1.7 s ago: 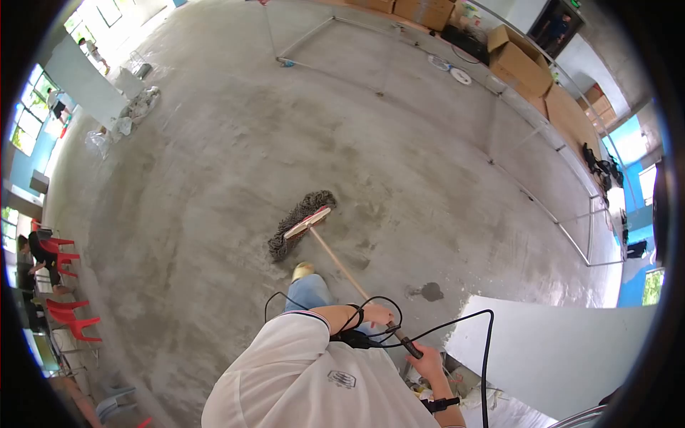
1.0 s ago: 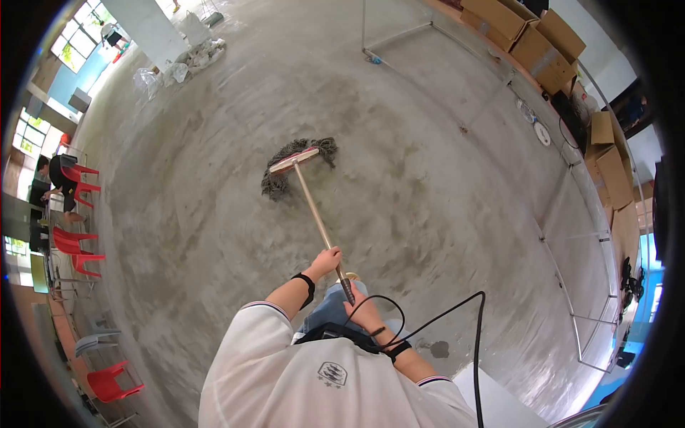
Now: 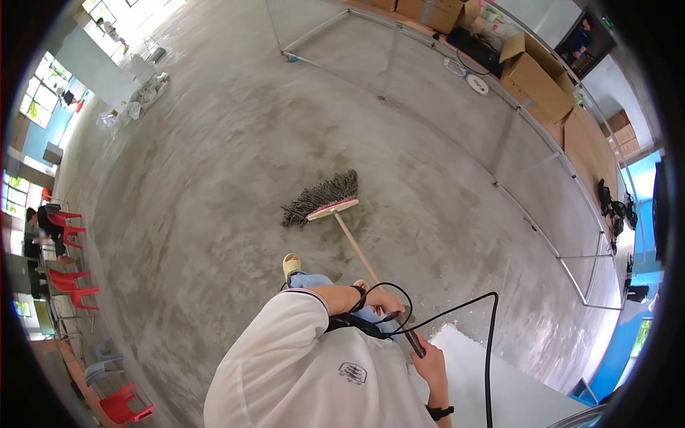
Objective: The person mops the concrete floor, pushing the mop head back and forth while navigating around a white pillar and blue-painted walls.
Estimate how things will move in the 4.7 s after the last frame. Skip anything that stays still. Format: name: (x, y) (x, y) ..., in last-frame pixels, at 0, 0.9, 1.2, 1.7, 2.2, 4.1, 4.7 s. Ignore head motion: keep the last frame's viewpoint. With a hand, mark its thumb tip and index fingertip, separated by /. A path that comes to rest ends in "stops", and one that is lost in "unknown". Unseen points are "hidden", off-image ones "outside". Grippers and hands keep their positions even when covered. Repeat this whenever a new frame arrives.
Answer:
string mop with wooden handle: (334, 211) (270, 125) (238, 102) (243, 109) (372, 176) (579, 267) (584, 270)
left hand: (403, 310)/(395, 313) (334, 198)/(334, 203) (304, 149)/(307, 152) (319, 164)/(317, 167) (388, 216)/(384, 225) (552, 289)/(553, 289) (560, 293)/(557, 291)
right hand: (413, 354)/(419, 337) (348, 224)/(345, 211) (317, 163)/(315, 152) (325, 180)/(325, 165) (444, 279)/(444, 257) (590, 311)/(589, 313) (598, 314)/(597, 315)

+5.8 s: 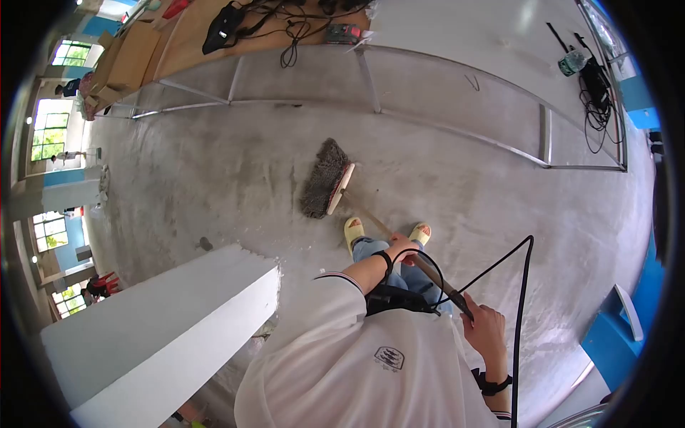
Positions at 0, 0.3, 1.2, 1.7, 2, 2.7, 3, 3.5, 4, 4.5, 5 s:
string mop with wooden handle: (341, 189) (326, 175) (213, 176) (277, 240) (338, 290) (244, 280) (228, 296) (325, 334) (432, 345) (381, 329) (319, 331)
left hand: (416, 247)/(411, 249) (407, 229)/(401, 228) (299, 201)/(299, 201) (391, 253)/(390, 251) (461, 313)/(460, 315) (339, 310)/(337, 301) (307, 327)/(304, 314) (423, 337)/(425, 331) (500, 376)/(504, 369) (459, 358)/(460, 353) (407, 345)/(406, 337)
right hand: (465, 317)/(469, 296) (459, 284)/(462, 267) (303, 228)/(296, 208) (425, 296)/(409, 275) (497, 348)/(487, 331) (362, 341)/(353, 325) (326, 323)/(320, 310) (444, 362)/(440, 349) (520, 398)/(524, 391) (479, 385)/(481, 374) (433, 378)/(428, 363)

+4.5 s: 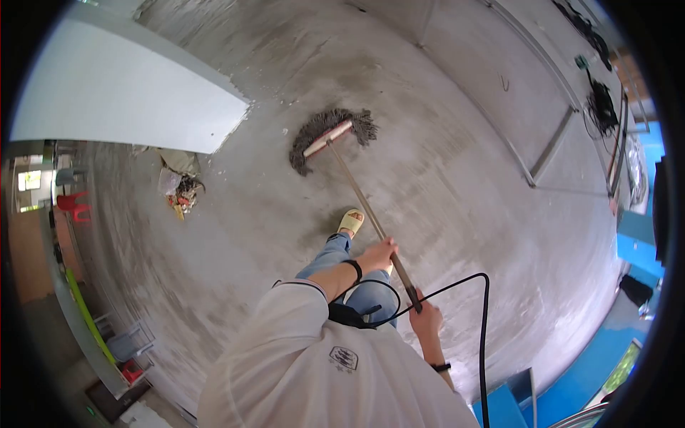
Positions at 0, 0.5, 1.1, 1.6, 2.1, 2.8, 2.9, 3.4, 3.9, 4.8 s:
string mop with wooden handle: (329, 140) (265, 106) (348, 160) (466, 243) (452, 197) (427, 138) (438, 156) (498, 256) (484, 234) (548, 230)
left hand: (390, 261)/(393, 256) (341, 190)/(344, 183) (443, 259)/(433, 252) (503, 332)/(493, 333) (499, 306)/(495, 308) (481, 206)/(477, 212) (487, 225)/(484, 230) (527, 331)/(521, 333) (506, 346)/(504, 344) (568, 292)/(561, 289)
right hand: (409, 306)/(417, 289) (357, 238)/(361, 214) (453, 306)/(455, 285) (503, 370)/(509, 356) (506, 344)/(512, 331) (514, 254)/(515, 236) (516, 273)/(517, 256) (537, 365)/(540, 355) (517, 375)/(517, 371) (575, 311)/(572, 307)

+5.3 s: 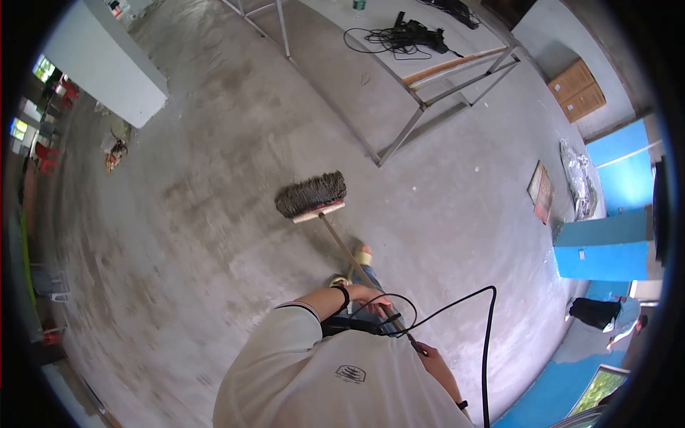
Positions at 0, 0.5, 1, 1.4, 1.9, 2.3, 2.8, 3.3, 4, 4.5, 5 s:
string mop with wooden handle: (320, 213) (349, 225) (353, 191) (299, 108) (306, 103) (386, 190) (424, 241) (421, 227) (445, 294) (459, 325) (432, 288)
left hand: (391, 302)/(388, 309) (398, 316)/(389, 317) (375, 280)/(369, 279) (341, 203)/(342, 197) (347, 175)/(350, 179) (398, 258)/(389, 249) (421, 305)/(413, 308) (424, 283)/(420, 280) (458, 332)/(454, 332) (478, 375)/(471, 375) (462, 341)/(459, 338)
right hand: (413, 350)/(410, 344) (424, 364)/(424, 353) (393, 326)/(396, 320) (355, 205)/(358, 203) (365, 200)/(370, 199) (444, 301)/(448, 297) (466, 353)/(467, 344) (481, 332)/(482, 323) (500, 375)/(496, 370) (500, 408)/(504, 399) (488, 371)/(491, 362)

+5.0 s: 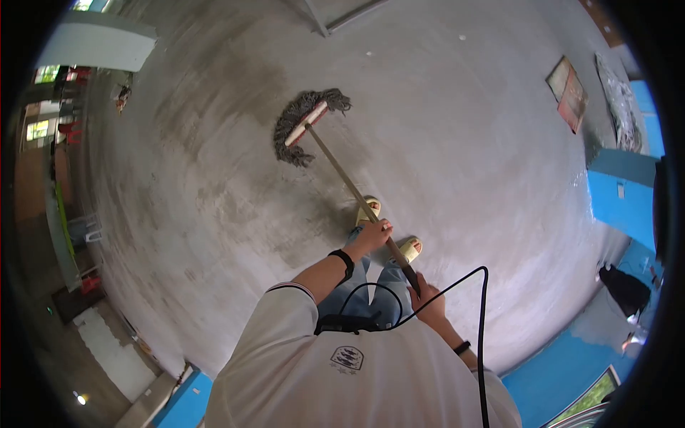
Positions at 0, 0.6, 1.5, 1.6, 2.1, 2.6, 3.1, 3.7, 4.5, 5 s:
string mop with wooden handle: (307, 125) (236, 123) (443, 285) (443, 283) (410, 244) (358, 232) (422, 305) (478, 350) (467, 338) (412, 328)
left hand: (390, 230)/(389, 225) (356, 196)/(356, 189) (483, 367)/(483, 361) (480, 369)/(481, 366) (455, 332)/(460, 326) (427, 306)/(430, 294) (485, 345)/(476, 344) (503, 395)/(502, 393) (483, 378)/(484, 373) (472, 361)/(473, 356)
right hand: (410, 290)/(419, 274) (365, 227)/(370, 216) (497, 395)/(502, 391) (492, 397)/(497, 395) (469, 365)/(474, 360) (445, 341)/(452, 336) (487, 375)/(491, 370) (510, 416)/(514, 410) (488, 394)/(492, 385) (481, 386)/(483, 373)

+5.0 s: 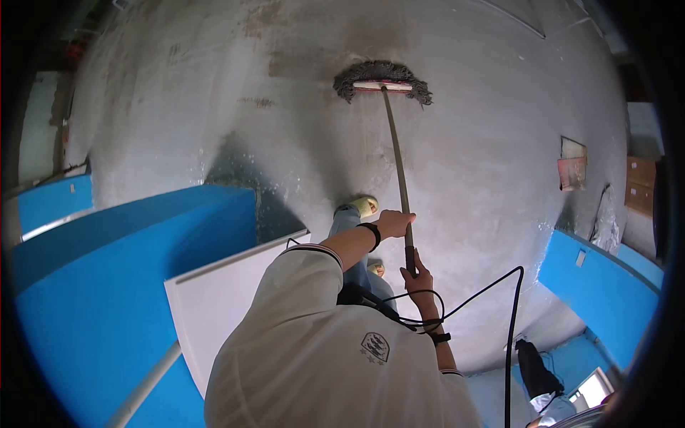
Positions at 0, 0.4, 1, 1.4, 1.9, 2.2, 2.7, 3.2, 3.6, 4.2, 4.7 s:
string mop with wooden handle: (383, 88) (381, 148) (399, 297) (401, 272) (413, 281) (411, 289) (399, 252) (311, 103) (257, 83) (316, 182) (368, 223)
left hand: (406, 229)/(408, 223) (409, 286)/(413, 281) (377, 395)/(381, 394) (372, 380)/(379, 378) (389, 327)/(390, 314) (400, 327)/(397, 327) (401, 311)/(400, 316) (358, 198)/(352, 189) (328, 177)/(326, 166) (409, 292)/(400, 291) (417, 324)/(407, 321)
right hand: (405, 271)/(417, 250) (411, 326)/(421, 309) (374, 425)/(386, 417) (368, 406)/(379, 396) (376, 372)/(390, 359) (388, 399)/(401, 388) (397, 386)/(407, 378) (365, 276)/(370, 250) (337, 236)/(336, 204) (415, 344)/(420, 324) (420, 367)/(426, 355)

